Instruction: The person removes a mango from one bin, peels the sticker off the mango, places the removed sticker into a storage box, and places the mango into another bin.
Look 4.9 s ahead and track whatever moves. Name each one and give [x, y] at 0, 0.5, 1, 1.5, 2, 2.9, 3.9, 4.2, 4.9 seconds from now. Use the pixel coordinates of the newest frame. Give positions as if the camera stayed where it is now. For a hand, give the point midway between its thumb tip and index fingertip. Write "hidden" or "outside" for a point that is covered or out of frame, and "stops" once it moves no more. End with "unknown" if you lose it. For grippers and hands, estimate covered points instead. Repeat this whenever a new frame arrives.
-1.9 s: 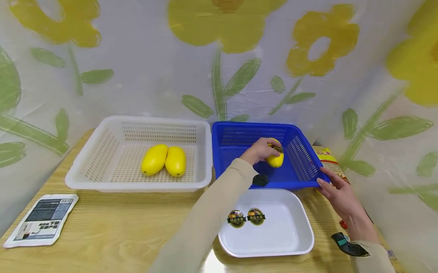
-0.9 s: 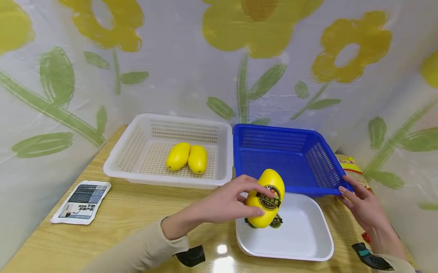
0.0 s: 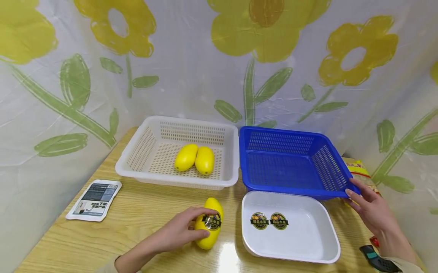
round black and gold sticker: [212, 221] [209, 220] [209, 220] [207, 220] [204, 218] stops
left hand: [209, 221] [206, 220] [206, 217] [204, 216] [202, 215] stops
right hand: [340, 182] [341, 182] [334, 173] [248, 199] [206, 207] [204, 205] [205, 203] [205, 202] [207, 210]

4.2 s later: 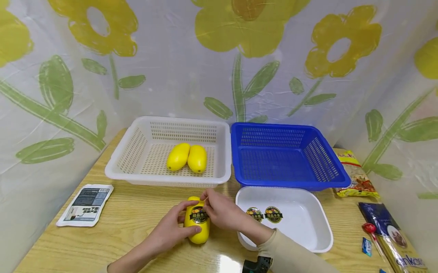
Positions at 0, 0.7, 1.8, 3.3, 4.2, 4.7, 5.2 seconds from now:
round black and gold sticker: [199, 215] [199, 214] [231, 196] [291, 214] stops
right hand: [198, 201] [200, 208] [225, 192] [282, 213] [284, 212] [281, 213] [271, 207]

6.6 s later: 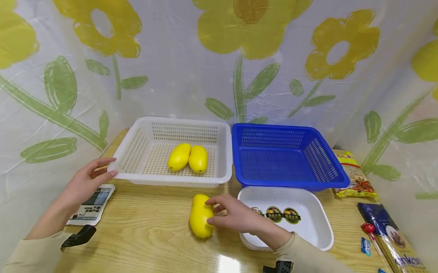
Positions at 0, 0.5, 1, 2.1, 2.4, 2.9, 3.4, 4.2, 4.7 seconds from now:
yellow mango: [202, 216] [198, 214] [193, 212] [203, 223] [212, 210] [214, 161] [210, 154] [197, 156] [196, 160]
yellow mango: [198, 159] [198, 159] [198, 159] [198, 159] [198, 159] [198, 159] [198, 159] [179, 157] [177, 156]
yellow mango: [179, 157] [179, 157] [179, 157] [179, 157] [179, 157] [179, 157] [179, 157] [161, 151] [154, 149]
right hand: [202, 210] [192, 210] [184, 208] [192, 216] [202, 202] [204, 153] [198, 148] [189, 148] [188, 153]

